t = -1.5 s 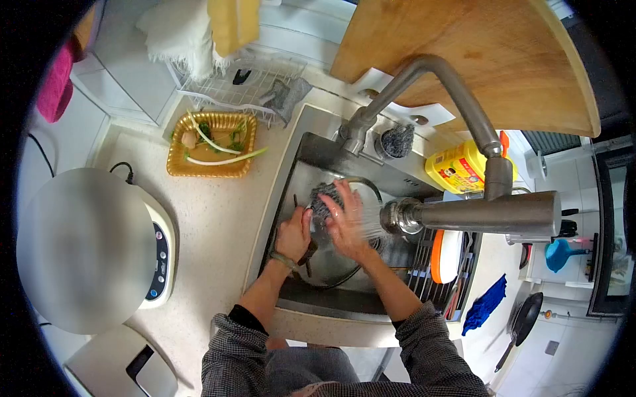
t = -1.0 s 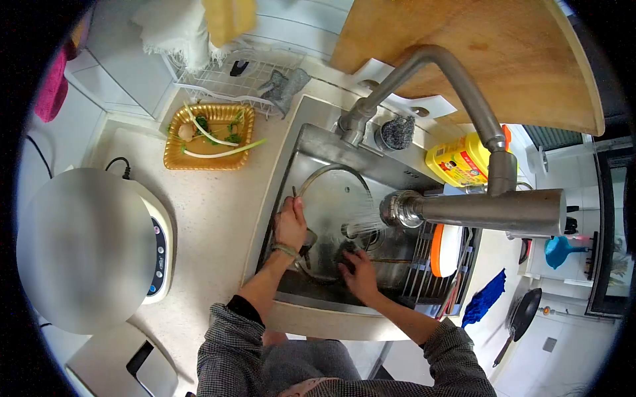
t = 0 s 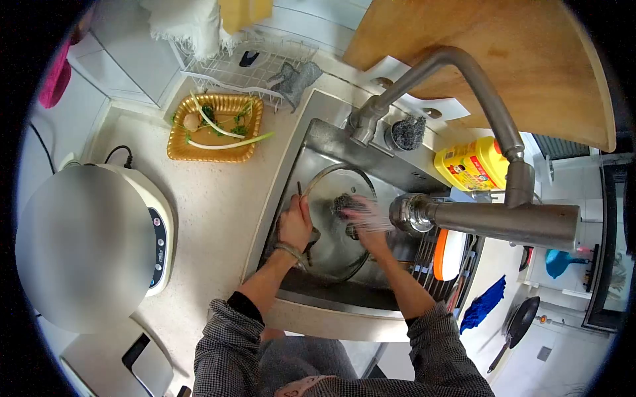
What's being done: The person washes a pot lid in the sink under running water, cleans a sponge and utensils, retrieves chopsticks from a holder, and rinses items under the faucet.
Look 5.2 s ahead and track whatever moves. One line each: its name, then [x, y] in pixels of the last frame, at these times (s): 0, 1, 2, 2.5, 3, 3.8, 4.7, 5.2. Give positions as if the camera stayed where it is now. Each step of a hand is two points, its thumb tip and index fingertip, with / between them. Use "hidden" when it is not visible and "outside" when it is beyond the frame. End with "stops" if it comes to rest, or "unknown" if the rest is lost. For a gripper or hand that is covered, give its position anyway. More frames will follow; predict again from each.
glass pot lid with steel rim: [340, 222] [339, 217] [340, 222] [338, 223] [340, 221] [359, 223] [360, 236] [356, 221]
steel wool scrubber: [346, 206] [375, 217] [347, 199] [367, 201] hidden hidden [379, 239] [379, 239]
left hand: [305, 198]/[303, 204] [304, 195]/[302, 198] [307, 202]/[305, 203] [307, 199]/[304, 201] [307, 197]/[304, 201] [312, 196]/[310, 200] [308, 211]/[314, 199] [320, 227]/[328, 188]
right hand: [354, 217]/[350, 208] [375, 216]/[378, 206] [343, 215]/[345, 200] [372, 215]/[372, 207] [366, 222]/[369, 215] [412, 227]/[413, 219] [400, 279]/[403, 273] [396, 239]/[395, 234]

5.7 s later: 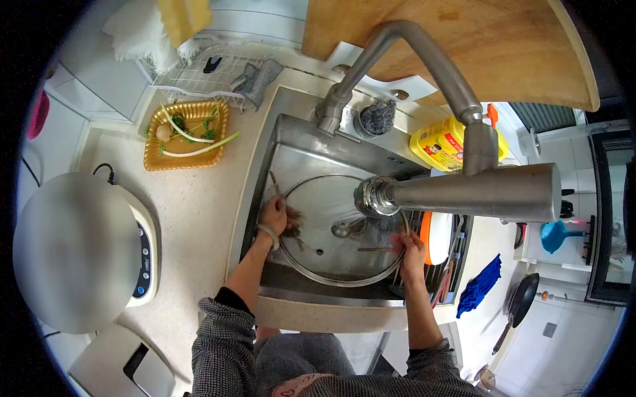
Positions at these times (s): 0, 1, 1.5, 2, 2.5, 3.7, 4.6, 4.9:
glass pot lid with steel rim: [344, 229] [352, 214] [350, 214] [340, 234] [331, 214] [347, 225] [339, 241] [336, 224]
left hand: [283, 201]/[287, 198] [293, 201]/[287, 192] [282, 186]/[286, 199] [272, 194]/[279, 194] [285, 220]/[286, 173] [293, 198]/[290, 197] [285, 212]/[296, 200] [293, 221]/[300, 180]
right hand: [405, 233]/[401, 230] [411, 243]/[410, 231] [414, 244]/[409, 239] [414, 256]/[408, 243] [388, 232]/[380, 229] [407, 248]/[405, 244] [394, 276]/[397, 272] [394, 258]/[397, 248]

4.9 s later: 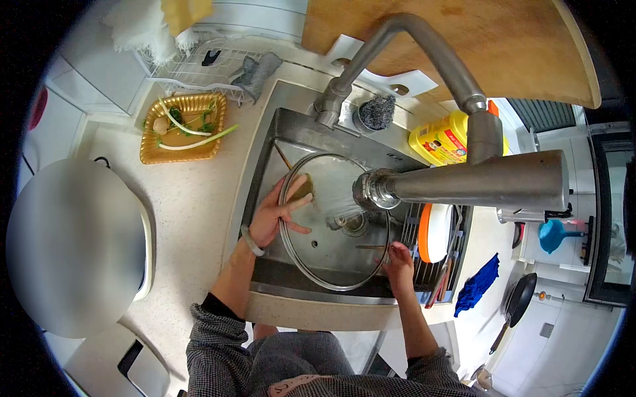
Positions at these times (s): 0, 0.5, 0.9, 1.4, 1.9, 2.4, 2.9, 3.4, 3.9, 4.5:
glass pot lid with steel rim: [334, 220] [333, 199] [352, 219] [358, 228] [350, 218] [344, 219] [375, 238] [347, 222] [329, 210] [322, 207]
left hand: [290, 216]/[298, 175] [279, 207]/[274, 175] [284, 196]/[287, 192] [302, 204]/[300, 206] [303, 210]/[301, 214] [306, 210]/[304, 210] [330, 168]/[332, 162] [296, 189]/[299, 187] [285, 199]/[287, 190] [277, 200]/[277, 190]
right hand: [392, 256]/[395, 245] [389, 231]/[386, 219] [413, 230]/[409, 217] [371, 225]/[363, 214] [367, 229]/[373, 223] [362, 235]/[367, 227] [383, 237]/[381, 229] [363, 220]/[354, 210] [351, 189]/[361, 178] [350, 216]/[355, 199]

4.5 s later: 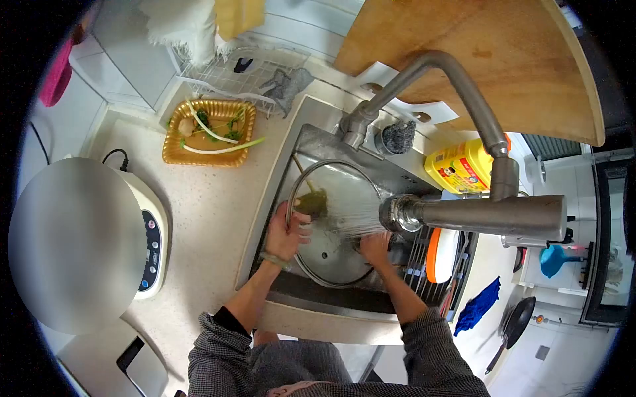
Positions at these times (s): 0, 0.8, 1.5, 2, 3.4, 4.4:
glass pot lid with steel rim: [338, 223] [341, 228] [347, 222] [382, 251] [392, 253] [546, 236]
left hand: [299, 213]/[298, 204] [294, 211]/[297, 206] [295, 206]/[289, 189] [340, 218]/[341, 205] [356, 260]/[347, 253] [314, 250]/[310, 237]
right hand: [362, 233]/[368, 217] [397, 227]/[392, 230] [402, 244]/[401, 242] [449, 258]/[448, 252] [443, 258]/[446, 244] [608, 274]/[599, 260]

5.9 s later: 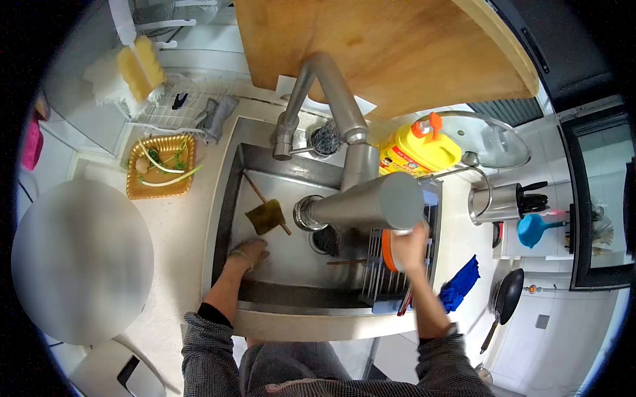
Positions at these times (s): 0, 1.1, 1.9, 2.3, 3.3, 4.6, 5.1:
olive-yellow scouring sponge: [265, 216] [269, 223] [281, 235] [284, 224] hidden hidden [278, 253]
left hand: [265, 255]/[262, 246] [276, 220]/[274, 217] [280, 222]/[286, 223] [270, 211]/[280, 212] [261, 213]/[274, 204] [296, 234]/[291, 233] [286, 221]/[284, 223]
right hand: [399, 222]/[394, 213] [336, 221]/[333, 212] [436, 119]/[421, 133] [369, 201]/[363, 193] [278, 199]/[285, 189] [281, 227]/[273, 223] [276, 237]/[268, 235]

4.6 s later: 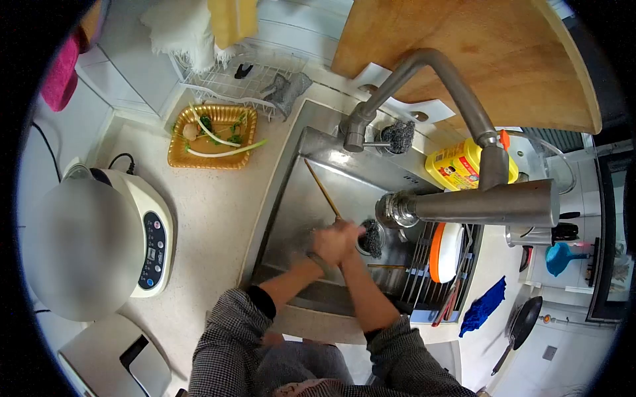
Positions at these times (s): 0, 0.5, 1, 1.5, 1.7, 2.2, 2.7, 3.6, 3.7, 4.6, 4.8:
olive-yellow scouring sponge: hidden [322, 247] [342, 236] [338, 223] hidden hidden hidden hidden hidden hidden hidden
left hand: [354, 230]/[348, 228] [341, 215]/[338, 217] [349, 217]/[346, 211] [338, 201]/[338, 198] [365, 242]/[360, 232] [338, 205]/[329, 215] [349, 216]/[335, 226] [334, 195]/[326, 206] [342, 214]/[335, 213] [359, 224]/[348, 221] [345, 207]/[335, 212]
right hand: [333, 220]/[325, 216] [326, 231]/[318, 227] [351, 207]/[343, 218] [352, 213]/[346, 211] [348, 214]/[339, 215] [342, 218]/[328, 223] [340, 216]/[328, 218] [338, 219]/[324, 221] [339, 221]/[327, 223] [342, 222]/[331, 217] [332, 220]/[321, 216]

